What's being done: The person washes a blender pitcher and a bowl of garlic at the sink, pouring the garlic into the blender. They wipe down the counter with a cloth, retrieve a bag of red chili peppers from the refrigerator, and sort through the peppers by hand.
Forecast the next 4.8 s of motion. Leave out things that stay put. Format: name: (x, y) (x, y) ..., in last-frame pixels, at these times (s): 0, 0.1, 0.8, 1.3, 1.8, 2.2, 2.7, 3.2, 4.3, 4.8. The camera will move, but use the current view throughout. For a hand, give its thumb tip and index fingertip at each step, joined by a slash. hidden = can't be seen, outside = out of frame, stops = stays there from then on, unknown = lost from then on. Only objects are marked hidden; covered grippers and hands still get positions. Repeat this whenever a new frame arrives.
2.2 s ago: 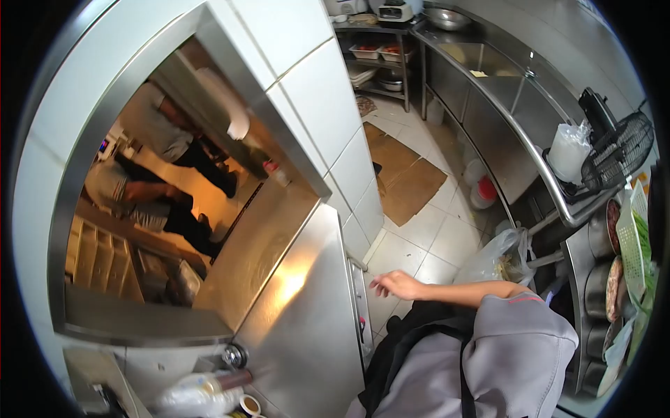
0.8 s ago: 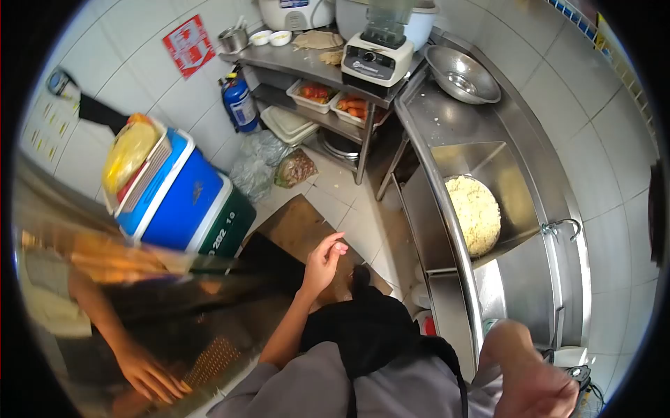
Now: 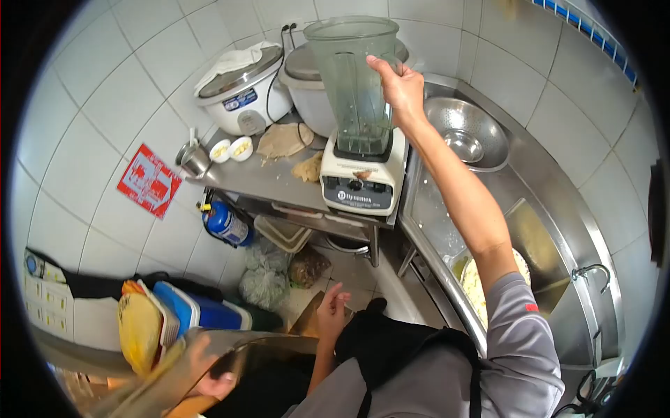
clear blender pitcher: (358, 86) (358, 82) (555, 148) (595, 290) (599, 362) (571, 344) (557, 324) (552, 336) (546, 381) (553, 335)
left hand: (341, 295)/(341, 285) (339, 272)/(341, 263) (364, 177)/(362, 167) (446, 211)/(447, 205) (542, 351)/(546, 354) (586, 293)/(592, 290) (581, 292)/(585, 293) (573, 333)/(572, 332) (571, 322)/(571, 323) (581, 304)/(578, 305)
right hand: (371, 60)/(387, 80) (374, 52)/(389, 72) (613, 178)/(605, 201) (615, 340)/(606, 342) unknown

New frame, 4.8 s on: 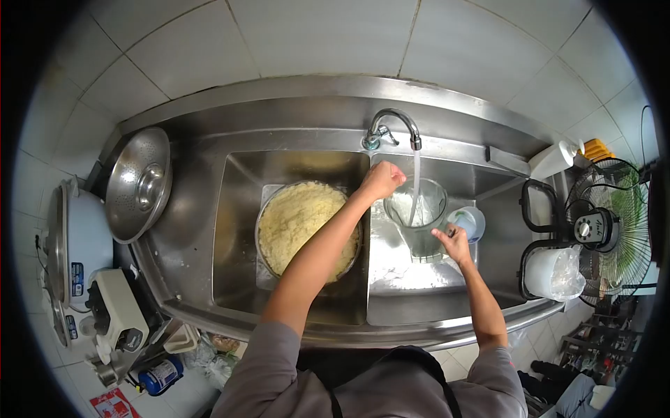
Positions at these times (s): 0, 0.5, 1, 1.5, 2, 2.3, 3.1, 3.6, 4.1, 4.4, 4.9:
clear blender pitcher: (418, 215) (452, 234) (492, 235) (486, 229) (473, 275) (380, 283) (53, 322) (59, 315) (59, 313) stops
left hand: (402, 178)/(400, 179) (393, 165)/(391, 162) (401, 148)/(399, 140) (393, 151)/(393, 143) (281, 301)/(284, 287) (247, 345)/(248, 330) (188, 405)/(186, 397) (180, 396)/(178, 389) (163, 382)/(162, 375) (140, 376)/(139, 369) (104, 357)/(110, 352)
right hand: (432, 233)/(449, 241) (425, 230)/(440, 222) (455, 234)/(465, 218) (492, 229)/(506, 226) (488, 260)/(498, 230) (529, 347)/(557, 272) unknown

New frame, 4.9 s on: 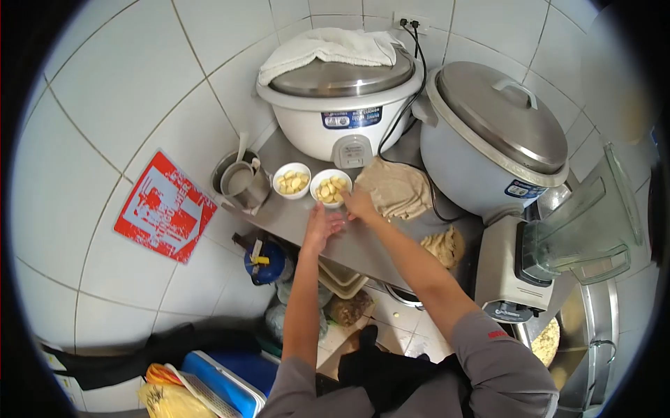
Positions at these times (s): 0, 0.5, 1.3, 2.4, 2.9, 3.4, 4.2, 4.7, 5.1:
small white bowl: (331, 188) (380, 309) (571, 398) (583, 371) (583, 376) (581, 379) (578, 389) (582, 395) (587, 383)
peeled garlic cloves: (331, 189) (373, 308) (563, 395) (571, 371) (570, 376) (566, 378) hidden hidden hidden
left hand: (320, 201)/(323, 204) (355, 306)/(372, 294) (575, 387)/(569, 391) (588, 364)/(583, 365) (588, 367)/(583, 368) (587, 369)/(582, 372) (577, 398)/(580, 390) (578, 402)/(582, 395) (589, 383)/(591, 374)
right hand: (344, 191)/(350, 192) (410, 310)/(409, 304) (576, 401)/(579, 397) (585, 373)/(587, 368) (595, 364)/(594, 362) (600, 361)/(599, 361) (578, 385)/(579, 381) (581, 397)/(586, 393) (588, 384)/(592, 377)

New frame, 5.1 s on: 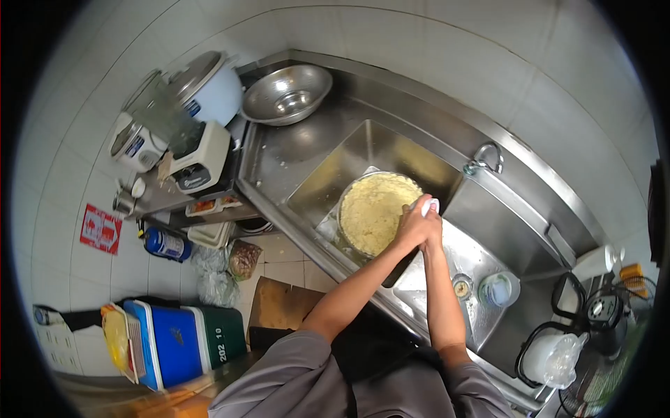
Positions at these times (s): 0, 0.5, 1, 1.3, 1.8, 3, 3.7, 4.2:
small white bowl: (429, 209) (283, 155) (173, 91) (134, 70) hidden (267, 203) (476, 213) (475, 220)
peeled garlic cloves: hidden hidden hidden (155, 82) (180, 131) stops
left hand: (435, 207)/(430, 194) (302, 158)/(300, 146) (143, 50)/(141, 45) (123, 76)/(124, 64) unknown
right hand: (420, 208)/(423, 195) (251, 147)/(253, 135) (129, 55)/(134, 47) (136, 73)/(142, 68) unknown

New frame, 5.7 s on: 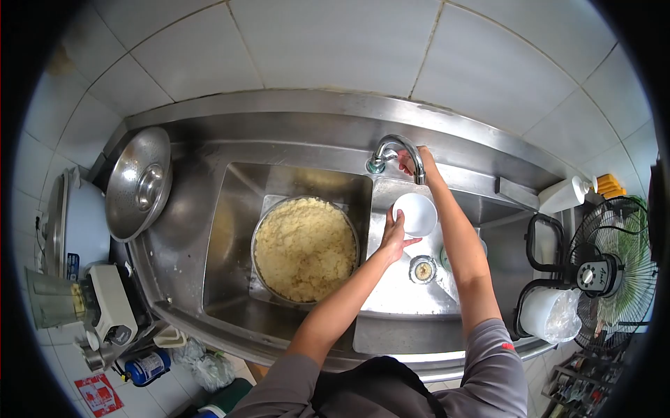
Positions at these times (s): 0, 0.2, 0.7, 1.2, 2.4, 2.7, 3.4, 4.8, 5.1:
small white bowl: (415, 214) (417, 212) (417, 212) (415, 218) (401, 227) (392, 230) (402, 233) (389, 243) (410, 236)
chrome gooseneck faucet: (397, 148) (396, 147) (396, 147) (394, 148) (370, 145) (369, 146) (373, 149) (374, 149) (394, 146)
left hand: (400, 208)/(396, 206) (398, 202)/(399, 202) (398, 204)/(402, 204) (396, 209)/(398, 208) (380, 221)/(385, 220) (378, 222)/(380, 220) (382, 225)/(384, 223) (377, 232)/(382, 229) (388, 228)/(396, 227)
right hand: (401, 159)/(399, 159) (400, 156)/(401, 156) (396, 160)/(398, 157) (398, 158)/(400, 155) (395, 163)/(399, 156) (394, 163)/(398, 157) (398, 160)/(398, 156) (389, 144)/(354, 163) (419, 146)/(402, 177)

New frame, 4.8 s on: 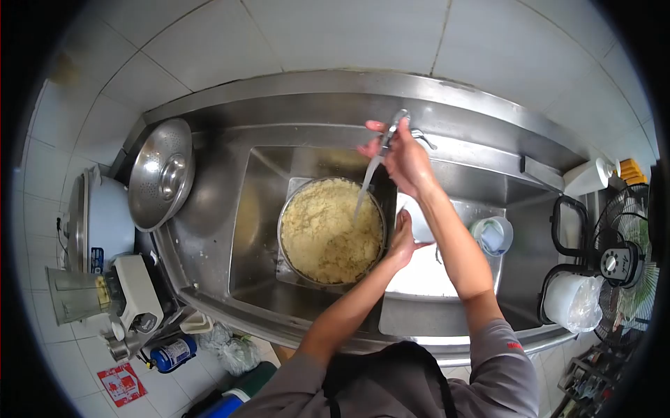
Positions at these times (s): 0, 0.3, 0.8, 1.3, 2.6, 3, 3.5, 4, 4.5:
small white bowl: (416, 222) (436, 215) (438, 205) (431, 212) (426, 230) (431, 222) (427, 231) (430, 176) (432, 165)
chrome gooseneck faucet: (398, 125) (417, 123) (418, 123) (419, 121) (418, 126) (414, 127) (399, 133) (398, 129) (404, 121)
left hand: (403, 210)/(409, 208) (415, 207)/(422, 206) (420, 195)/(421, 194) (414, 202)/(414, 199) (406, 236)/(422, 211) (412, 229)/(424, 203) (408, 233)/(421, 207) (408, 167)/(407, 143) (416, 159)/(408, 137)
right hand: (412, 121)/(378, 141) (443, 122)/(427, 154) (449, 145)/(449, 141) (430, 118)/(434, 118) (406, 143)/(404, 130) (434, 118)/(421, 96) (406, 124)/(397, 110) (393, 134)/(406, 111) (381, 145)/(395, 105)

